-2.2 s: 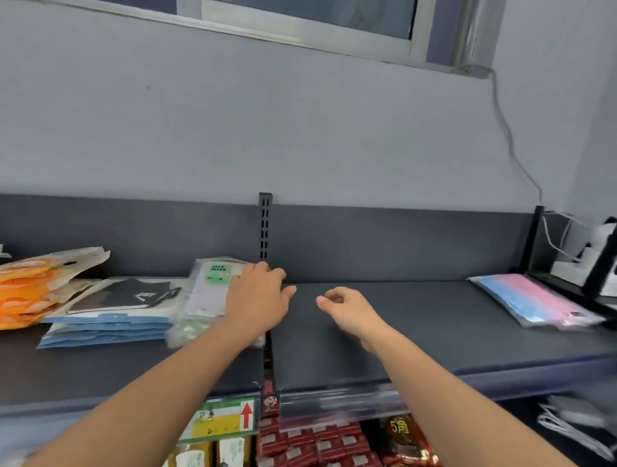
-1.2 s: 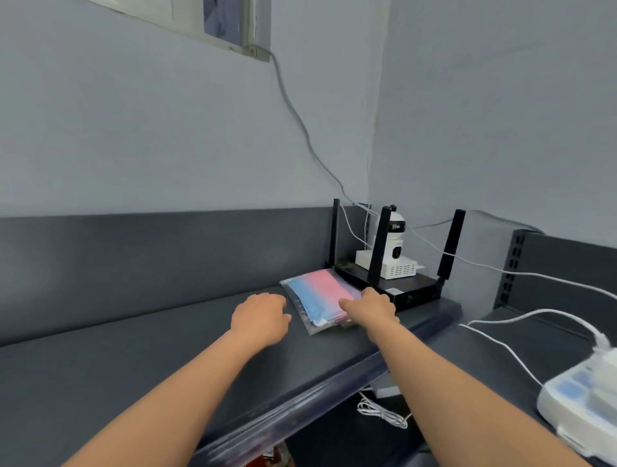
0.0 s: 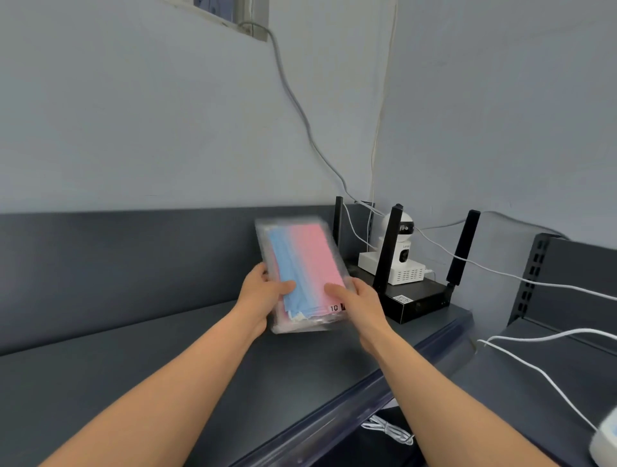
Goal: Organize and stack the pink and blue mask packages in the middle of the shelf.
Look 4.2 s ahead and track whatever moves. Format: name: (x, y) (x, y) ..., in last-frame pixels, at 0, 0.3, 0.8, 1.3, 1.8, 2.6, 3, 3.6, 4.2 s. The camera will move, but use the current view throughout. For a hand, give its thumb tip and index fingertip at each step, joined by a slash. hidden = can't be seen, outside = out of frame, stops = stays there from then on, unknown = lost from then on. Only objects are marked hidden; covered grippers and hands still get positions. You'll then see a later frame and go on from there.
pink and blue mask packages: (302, 272) (309, 271) (299, 265) (208, 276) outside hidden outside hidden hidden
left hand: (294, 286)/(283, 268) (286, 294)/(280, 252) (269, 303)/(270, 287) (163, 307)/(151, 281) outside unknown
right hand: (326, 289)/(331, 285) (325, 307)/(328, 285) (323, 304)/(321, 290) (244, 302)/(241, 304) outside outside outside unknown

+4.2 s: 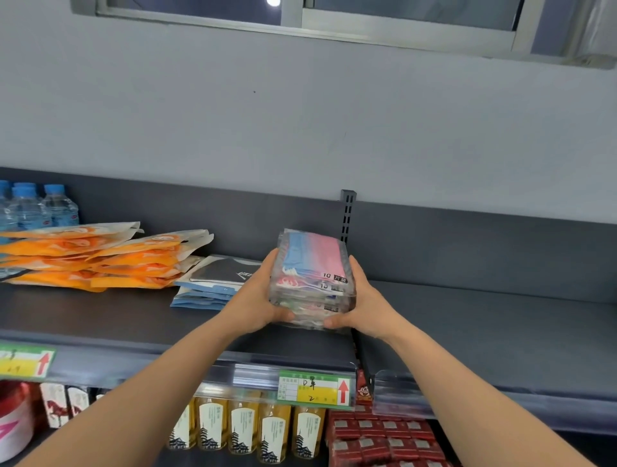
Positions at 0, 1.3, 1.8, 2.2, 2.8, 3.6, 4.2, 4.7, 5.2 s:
left hand: (295, 316)/(292, 251) (301, 317)/(271, 242) (298, 286)/(292, 258) (300, 298)/(293, 256) (299, 301)/(291, 255) (284, 258)/(284, 257) (201, 303)/(201, 276) (190, 294)/(191, 281) (194, 288)/(196, 281)
right hand: (326, 328)/(334, 256) (323, 317)/(334, 264) (331, 292)/(341, 258) (325, 293)/(337, 253) (323, 300)/(332, 256) (333, 263)/(338, 239) (207, 288)/(203, 262) (219, 306)/(227, 289) (229, 297)/(235, 283)

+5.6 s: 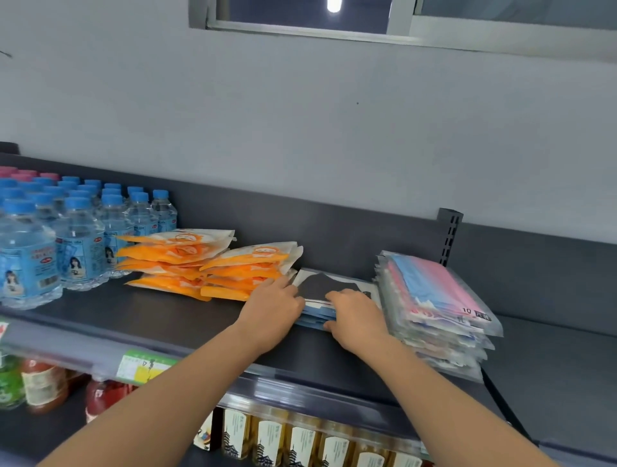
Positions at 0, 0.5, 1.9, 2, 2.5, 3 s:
left hand: (295, 311)/(296, 304) (223, 290)/(230, 246) (174, 259)/(180, 248) (173, 257)/(183, 242) (173, 283)/(179, 230) (167, 282)/(178, 235)
right hand: (323, 319)/(327, 300) (253, 290)/(258, 245) (201, 275)/(219, 253) (202, 275)/(219, 252) (220, 297)/(232, 248) (229, 294)/(243, 246)

